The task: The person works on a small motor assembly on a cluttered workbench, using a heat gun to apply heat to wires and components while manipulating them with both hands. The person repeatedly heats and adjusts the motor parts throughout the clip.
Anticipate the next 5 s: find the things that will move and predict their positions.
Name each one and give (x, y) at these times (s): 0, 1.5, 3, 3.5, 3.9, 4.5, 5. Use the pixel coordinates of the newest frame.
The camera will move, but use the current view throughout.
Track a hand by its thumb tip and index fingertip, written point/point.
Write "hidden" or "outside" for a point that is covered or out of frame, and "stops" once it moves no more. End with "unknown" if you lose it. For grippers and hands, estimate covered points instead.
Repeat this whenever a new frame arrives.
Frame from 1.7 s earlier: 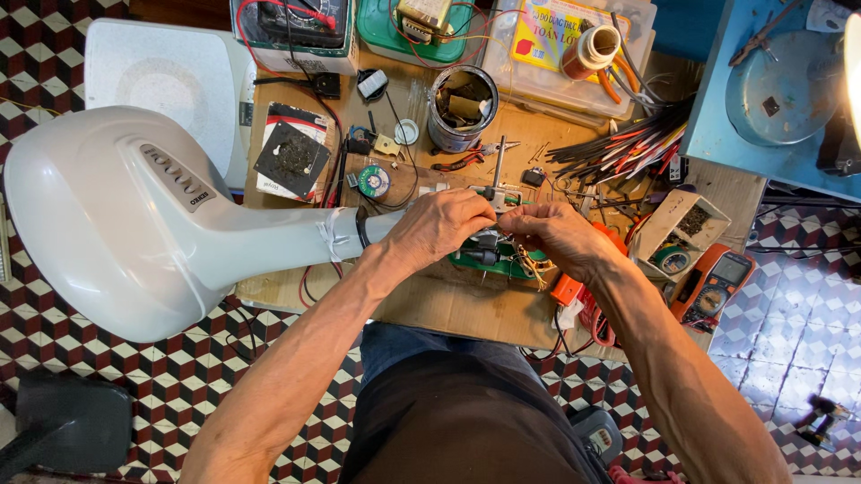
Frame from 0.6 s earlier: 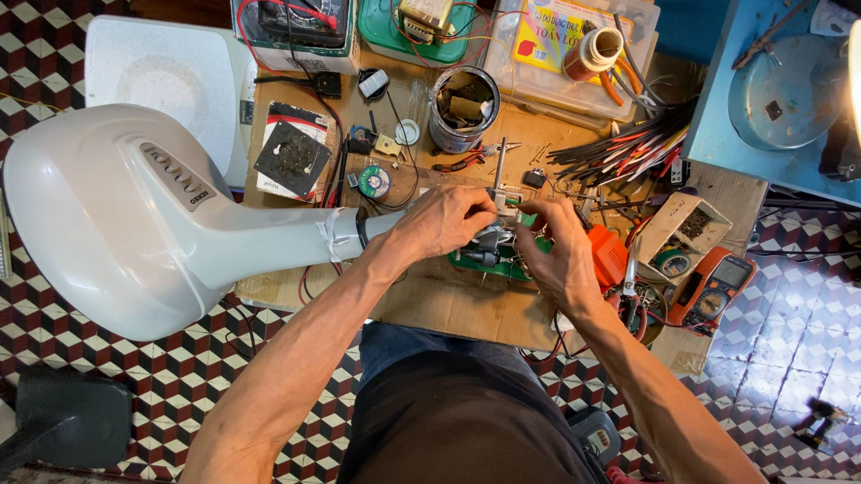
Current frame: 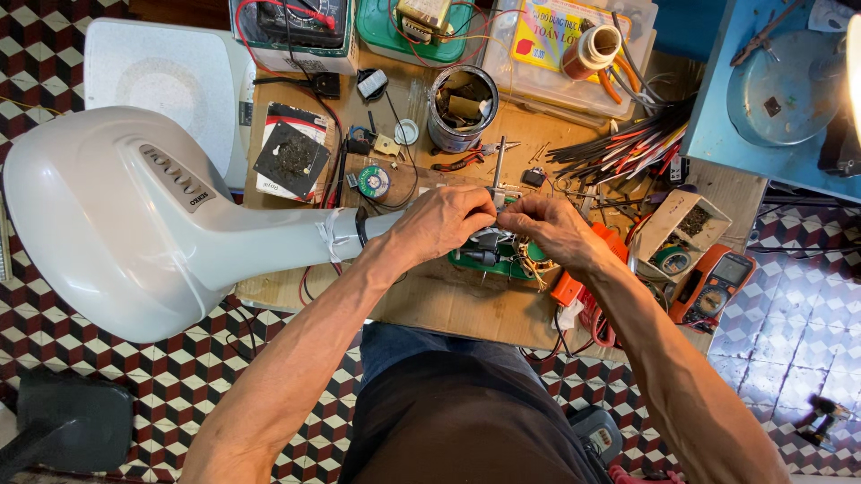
orange soldering gun: (601, 253) (601, 253) (601, 253) (601, 267) (617, 264) (779, 380) (753, 280)
left hand: (492, 219)/(485, 215) (483, 219)/(487, 216) (500, 220)/(495, 226) (506, 229)/(499, 235) (502, 235)/(493, 240) (512, 230)/(500, 232) (491, 248)/(490, 229)
right hand: (505, 218)/(500, 224) (505, 222)/(507, 211) (553, 371)/(562, 357) (571, 275)/(589, 283) (589, 269)/(578, 270) (705, 343)/(695, 340) (705, 272)/(685, 289)

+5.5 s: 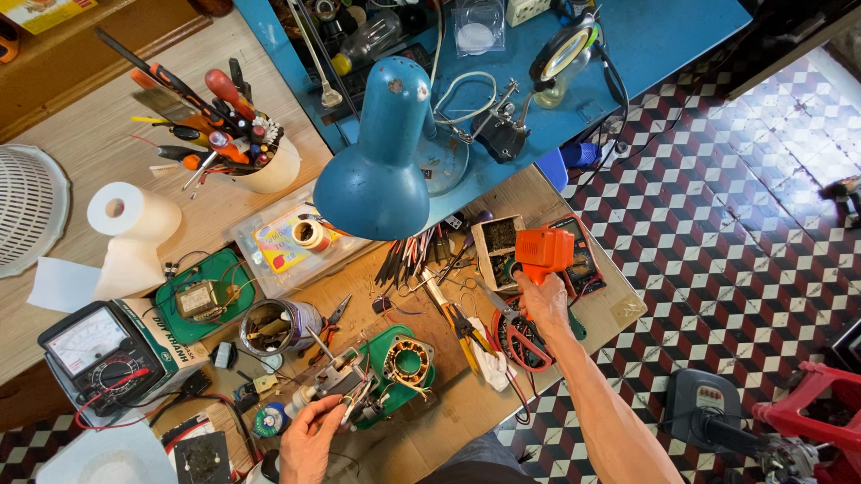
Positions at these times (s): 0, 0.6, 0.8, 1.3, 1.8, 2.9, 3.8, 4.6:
orange soldering gun: (543, 251) (549, 259) (557, 271) (487, 412) (350, 443) (354, 429) stops
left hand: (338, 411)/(338, 400) (334, 407)/(334, 399) (330, 402)/(328, 393) (322, 410)/(318, 406) stops
right hand: (517, 273)/(527, 287) (520, 276)/(527, 289) (526, 286)/(529, 297) (463, 412)/(473, 390) (352, 463)/(362, 442) (357, 450)/(370, 435) stops

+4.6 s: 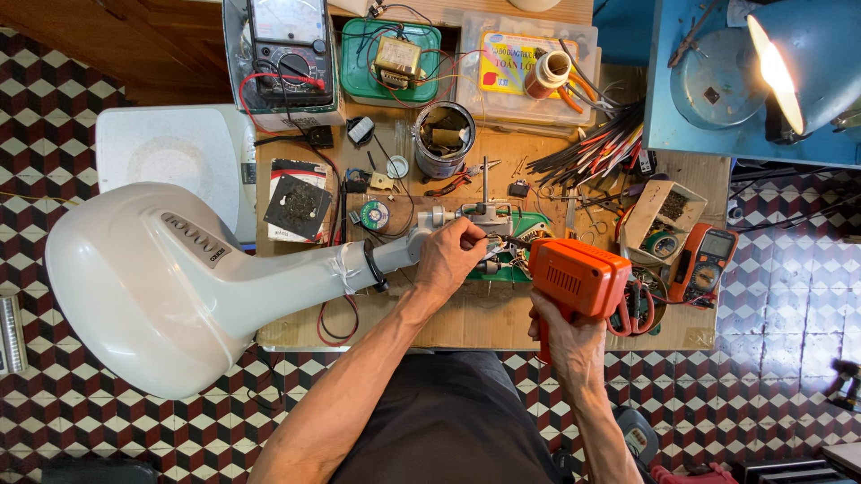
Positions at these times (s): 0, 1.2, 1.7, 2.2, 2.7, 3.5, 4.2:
orange soldering gun: (577, 280) (575, 279) (575, 278) (577, 278) (578, 278) (583, 281) (599, 279)
right hand: (538, 297)/(540, 293) (535, 297)/(537, 295) (535, 296)/(537, 293) (537, 296)/(539, 292) (538, 295)/(539, 291) (542, 295)/(544, 289) (557, 294)/(558, 288)

